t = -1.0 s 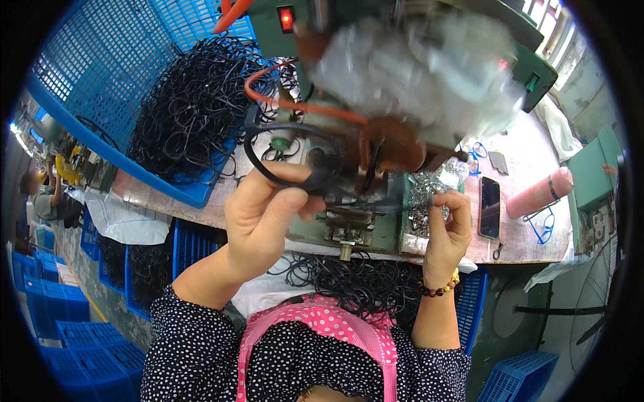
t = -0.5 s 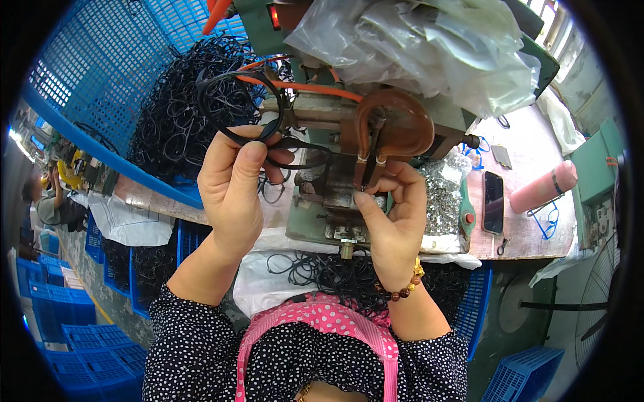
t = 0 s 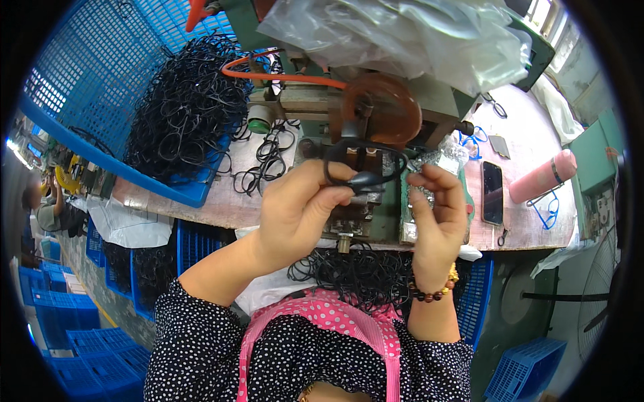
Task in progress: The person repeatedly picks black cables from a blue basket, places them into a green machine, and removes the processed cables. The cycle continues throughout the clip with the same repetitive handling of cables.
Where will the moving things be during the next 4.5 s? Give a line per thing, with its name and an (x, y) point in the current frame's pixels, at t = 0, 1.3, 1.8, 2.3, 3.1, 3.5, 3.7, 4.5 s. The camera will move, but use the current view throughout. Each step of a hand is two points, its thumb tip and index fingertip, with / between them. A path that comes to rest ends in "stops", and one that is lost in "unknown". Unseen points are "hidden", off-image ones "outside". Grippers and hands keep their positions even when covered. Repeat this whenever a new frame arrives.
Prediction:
black eyeglass frame: (364, 167) (392, 180) (392, 180) (392, 180) hidden hidden hidden hidden
black eyeglass frame: hidden (218, 164) (214, 164) (242, 153) (339, 172) (375, 177) (380, 178) (410, 178)
left hand: (340, 190)/(346, 176) (211, 164)/(205, 167) (203, 163)/(205, 162) (211, 163)/(225, 153) (313, 187)/(324, 173) (356, 201)/(355, 184) (359, 204)/(356, 184) (187, 137)/(175, 131)
right hand: (414, 194)/(425, 170) (444, 201)/(444, 198) (438, 204)/(438, 197) (432, 200)/(432, 194) (368, 187)/(387, 155) (467, 201)/(478, 189) (426, 213)/(432, 199) (433, 199)/(439, 204)

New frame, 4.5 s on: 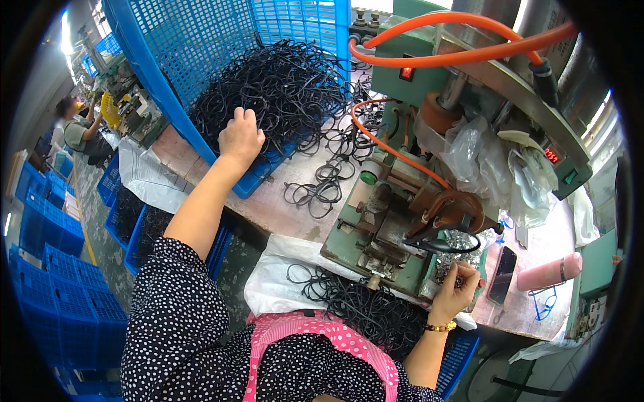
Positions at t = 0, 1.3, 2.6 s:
black eyeglass frame: hidden (290, 135) (418, 232)
left hand: (257, 129)/(248, 119) (280, 133)/(287, 128) (391, 235)/(397, 228)
right hand: (455, 266)/(459, 271) (456, 272)/(457, 266) (419, 241)/(440, 217)

